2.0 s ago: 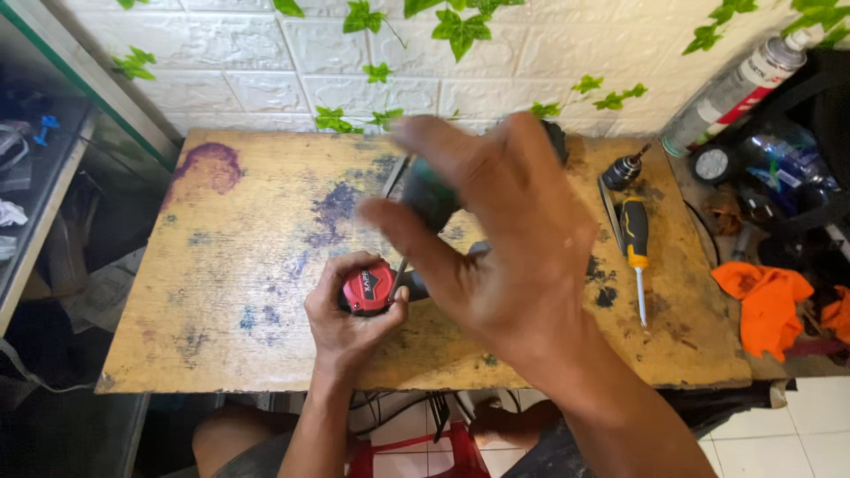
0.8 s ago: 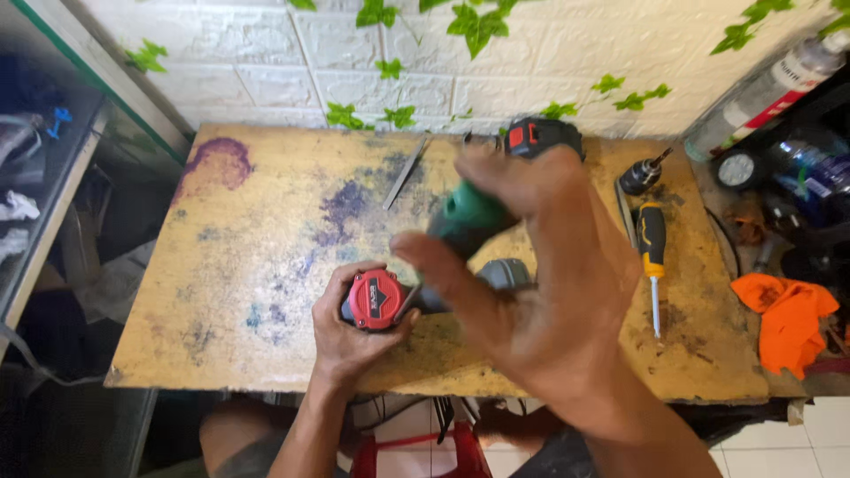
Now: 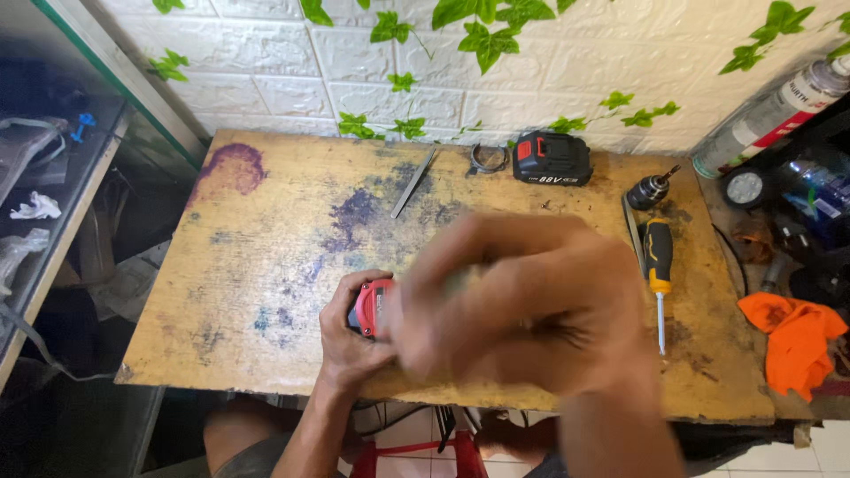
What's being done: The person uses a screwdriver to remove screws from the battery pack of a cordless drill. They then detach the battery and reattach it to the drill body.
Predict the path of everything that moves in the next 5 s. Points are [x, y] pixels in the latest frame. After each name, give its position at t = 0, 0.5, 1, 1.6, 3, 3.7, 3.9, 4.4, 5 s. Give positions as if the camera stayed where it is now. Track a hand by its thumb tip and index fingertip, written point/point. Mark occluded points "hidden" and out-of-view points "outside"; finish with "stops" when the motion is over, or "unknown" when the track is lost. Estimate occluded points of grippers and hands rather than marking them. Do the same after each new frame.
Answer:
grey and red cordless drill body: [373, 308] [356, 319] [358, 325] [375, 313] [384, 313] [311, 278] [303, 278] [243, 264] [258, 261]
large green and black screwdriver: [458, 281] [443, 264] [425, 244] hidden [667, 391] [443, 314] [439, 316] [448, 312] [456, 306]
left hand: [409, 320]/[383, 280] [387, 305]/[361, 264] [407, 324]/[377, 285] [409, 326]/[383, 278] [372, 332]/[341, 298] [273, 289]/[254, 267] [260, 292]/[243, 266] [195, 299]/[219, 277] [200, 309]/[217, 290]
right hand: [454, 338]/[432, 320] [440, 220]/[422, 305] [400, 264]/[408, 305] [412, 276]/[406, 316] [691, 415]/[663, 393] [413, 332]/[414, 293] [411, 332]/[419, 292] [415, 330]/[426, 293] [421, 326]/[431, 290]

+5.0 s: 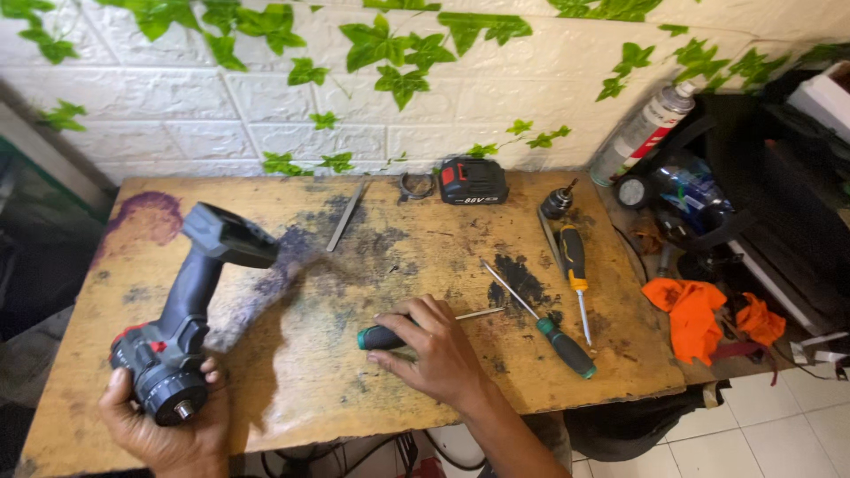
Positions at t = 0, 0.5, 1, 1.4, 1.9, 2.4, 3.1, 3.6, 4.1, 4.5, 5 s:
grey and red cordless drill body: [186, 316] [208, 322] [223, 385] [196, 304] [134, 363] [163, 314] [194, 293] [210, 283] [231, 281] [230, 286] [227, 278]
large green and black screwdriver: [401, 332] [402, 336] [418, 360] [418, 360] [451, 390] [443, 312] [455, 286] stops
left hand: [118, 379]/[138, 355] [123, 372]/[161, 330] [172, 409]/[182, 337] [134, 455]/[170, 332] [179, 343]/[130, 294] [182, 313]/[184, 285] [221, 297]/[229, 272] [220, 280]/[228, 259] [240, 275]/[228, 258] [274, 281]/[270, 261] [240, 273]/[263, 264]
right hand: [369, 358]/[376, 321] [381, 341]/[388, 311] [292, 352]/[249, 322] [246, 338]/[255, 313] [365, 443]/[369, 371] [400, 380]/[417, 367] [362, 280]/[368, 256] [232, 307]/[239, 273] [250, 307]/[260, 270] [266, 322]/[261, 278] [403, 190]/[420, 175]

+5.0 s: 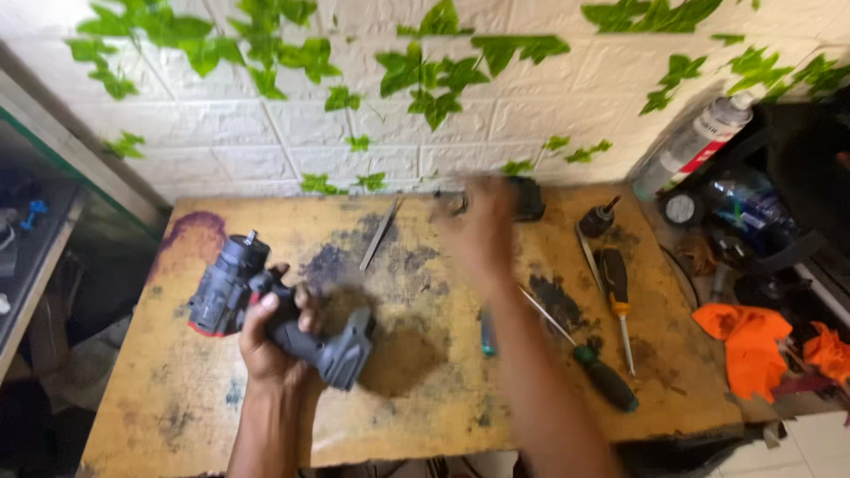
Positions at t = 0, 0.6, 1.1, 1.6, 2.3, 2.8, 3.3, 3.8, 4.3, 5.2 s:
grey and red cordless drill body: [266, 303] [241, 313] [229, 318] [248, 312] [209, 343] [354, 366] [406, 320] [381, 352] stops
black and red 88V battery pack: [518, 199] [512, 167] [387, 283] [376, 310] [363, 333] [408, 284] [377, 411] [374, 416] [387, 410] [378, 413]
left hand: [278, 298]/[299, 288] [247, 302]/[262, 290] [231, 312]/[233, 268] [255, 308]/[264, 269] [234, 317]/[245, 318] [414, 428]/[324, 301] [329, 317]/[336, 258] [264, 362]/[295, 313] [304, 427]/[289, 340] [308, 415]/[314, 391]
right hand: [435, 214]/[451, 198] [467, 204]/[518, 162] [437, 269]/[396, 251] [414, 267]/[373, 257] [369, 282]/[336, 281] [371, 331]/[362, 293] [364, 367]/[375, 378] [352, 399]/[358, 408] [370, 391]/[373, 385] [361, 406]/[384, 413]

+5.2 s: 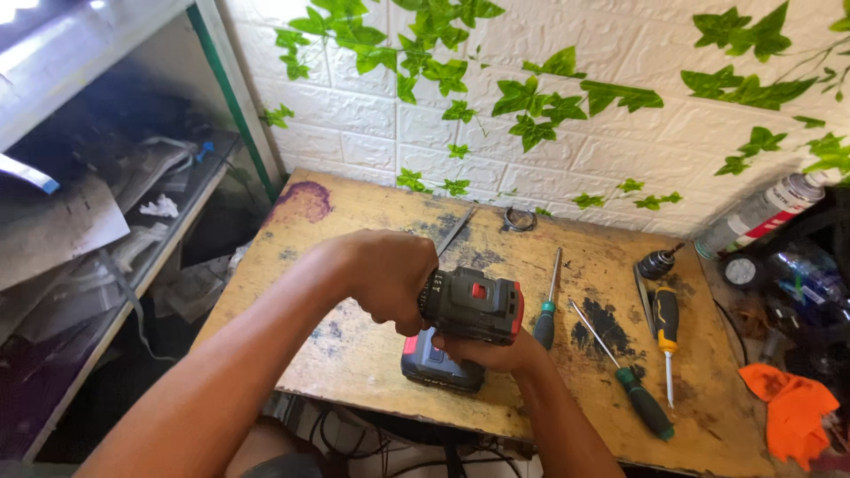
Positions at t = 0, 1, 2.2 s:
left hand: [408, 332]/[412, 319] [422, 316]/[424, 291] [413, 325]/[412, 295]
right hand: [436, 349]/[453, 360] [431, 329]/[445, 339] [431, 330]/[444, 341]

